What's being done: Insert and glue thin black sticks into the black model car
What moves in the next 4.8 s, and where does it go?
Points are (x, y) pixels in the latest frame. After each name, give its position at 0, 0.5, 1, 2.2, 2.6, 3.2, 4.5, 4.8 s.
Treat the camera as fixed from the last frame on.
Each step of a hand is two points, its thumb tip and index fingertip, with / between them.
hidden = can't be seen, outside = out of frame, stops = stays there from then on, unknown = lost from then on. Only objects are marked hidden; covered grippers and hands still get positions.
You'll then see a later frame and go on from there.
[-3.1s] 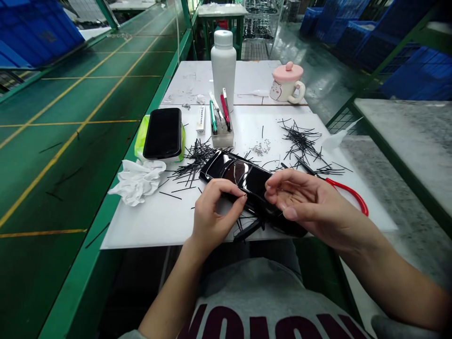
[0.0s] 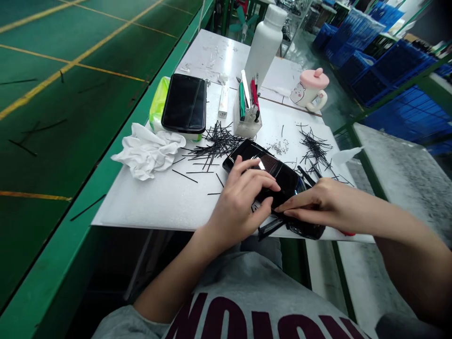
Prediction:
black model car: (275, 185) (282, 184) (288, 183) (288, 183) (288, 183) (288, 183) (288, 183) (280, 184)
thin black stick: (273, 207) (288, 203) (293, 198) (283, 186) (281, 188) (282, 187) (270, 181) (267, 174)
red-handled scissors: (346, 230) (346, 230) (346, 230) (334, 218) (329, 217) (330, 218) (350, 193) (363, 193)
left hand: (267, 196)/(277, 195) (285, 201)/(287, 203) (285, 195)/(280, 206) (274, 186)/(266, 196) (272, 187)/(266, 197) (272, 188)/(266, 197) (262, 179)/(253, 188) (264, 171)/(253, 177)
right hand: (288, 212)/(276, 216) (298, 201)/(283, 204) (327, 187)/(310, 184) (332, 228)/(334, 212) (327, 228)/(328, 211) (328, 228)/(330, 212) (351, 200)/(349, 191) (287, 230)/(317, 189)

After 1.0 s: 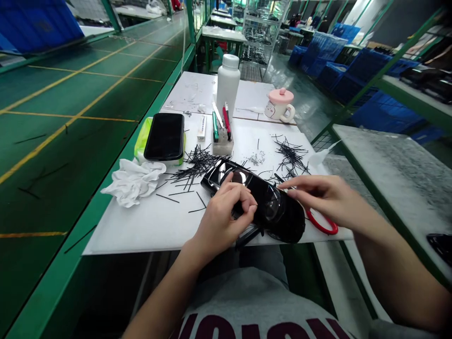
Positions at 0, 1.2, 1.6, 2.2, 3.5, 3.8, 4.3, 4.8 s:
thin black stick: (257, 208) (249, 198) (248, 199) (249, 199) (242, 194) (238, 188) (242, 202) (242, 211)
red-handled scissors: (317, 215) (303, 222) (298, 221) (299, 222) (322, 196) stops
long black tweezers: (280, 179) (280, 179) (280, 179) (280, 179) (280, 179) (280, 179) (291, 185) (298, 176)
left hand: (253, 206)/(245, 216) (243, 198)/(234, 209) (242, 200)/(234, 210) (242, 201)/(233, 210) (234, 193)/(225, 203) (235, 186)/(224, 193) (236, 201)/(228, 214) (235, 209)/(227, 222)
right hand: (291, 193)/(282, 192) (309, 232)/(305, 215) (304, 232)/(300, 215) (304, 232)/(302, 215) (327, 201)/(327, 193) (271, 239)/(288, 195) (300, 198)/(295, 191) (303, 186)/(304, 188)

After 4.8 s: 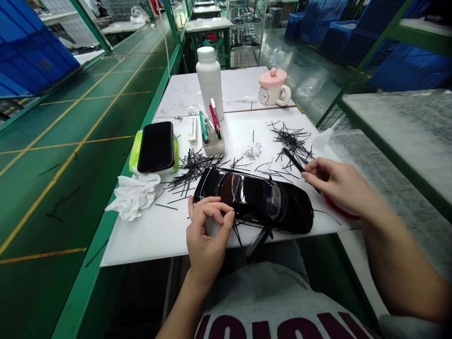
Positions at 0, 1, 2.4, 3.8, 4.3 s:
small white glue bottle with nozzle: (323, 140) (322, 177) (279, 238) (345, 128) (333, 141)
long black tweezers: (297, 165) (291, 176) stops
left hand: (228, 212)/(220, 227) (224, 217)/(221, 228) (224, 221)/(221, 231) (222, 216)/(220, 228) (224, 212)/(222, 223)
right hand: (304, 175)/(306, 177) (302, 176)/(306, 167) (258, 229)/(255, 232) (330, 136)/(330, 125) (326, 152)/(334, 144)

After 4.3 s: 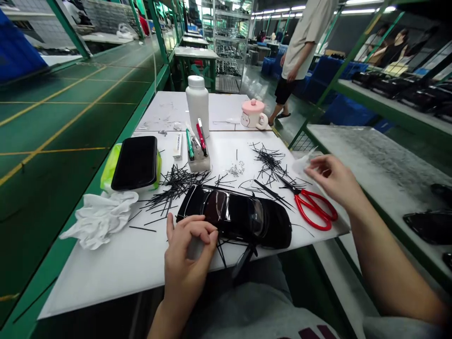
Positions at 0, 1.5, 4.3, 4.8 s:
thin black stick: (218, 232) (237, 231) hidden hidden
long black tweezers: (272, 194) (284, 210) hidden (284, 246)
left hand: (209, 233)/(207, 246) (227, 232)/(223, 245) unknown
right hand: (298, 174)/(303, 166) (261, 224)/(261, 220) unknown

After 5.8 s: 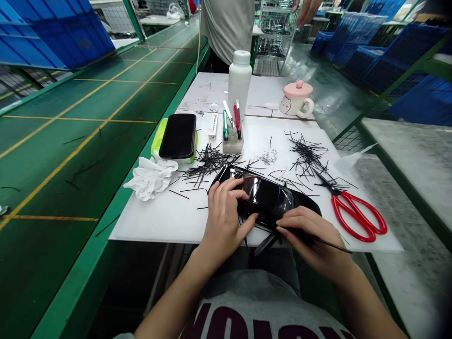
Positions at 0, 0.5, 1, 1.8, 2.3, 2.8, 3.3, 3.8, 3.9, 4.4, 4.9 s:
black model car: (266, 198) (266, 197) (269, 195) (266, 197) (264, 196) (263, 194) (261, 187) stops
long black tweezers: (315, 238) (306, 243) (315, 229) (312, 229) (322, 224) (308, 175) (305, 170) stops
small white cloth strip: hidden hidden hidden hidden hidden hidden (357, 257) (312, 227) (309, 236) (317, 245) (309, 232)
left hand: (252, 211)/(248, 202) (251, 210)/(246, 200) (249, 211)/(245, 201) (249, 210)/(245, 202) (249, 210)/(244, 200) (251, 208)/(239, 196) (259, 240)/(244, 249) (312, 222)/(307, 215) (311, 224)/(304, 219) (311, 224)/(308, 225) unknown
right hand: (283, 229)/(278, 229) (277, 230)/(270, 235) (277, 224)/(274, 227) (275, 225)/(268, 225) (280, 222)/(276, 225) (306, 178)/(322, 183) (392, 277)/(376, 277) (304, 229)/(301, 226) (304, 238)/(301, 236) (320, 255)/(315, 270) (315, 223)/(309, 225)

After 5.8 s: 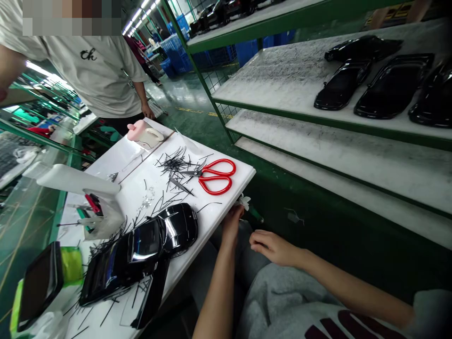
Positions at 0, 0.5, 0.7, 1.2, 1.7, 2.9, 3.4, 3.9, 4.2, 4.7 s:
small white cloth strip: (244, 202) (244, 200) (243, 201) (245, 204) (237, 221) hidden hidden (244, 209) (246, 203) (247, 204)
left hand: (238, 200)/(239, 200) (239, 199)/(241, 200) (239, 201)/(239, 200) (240, 200)/(240, 199) (252, 221)/(252, 221) unknown
right hand: (252, 240)/(257, 245) (240, 202)/(242, 202) (242, 209)/(244, 211) (251, 205)/(251, 208) (243, 202)/(245, 203) (240, 207)/(237, 204) unknown

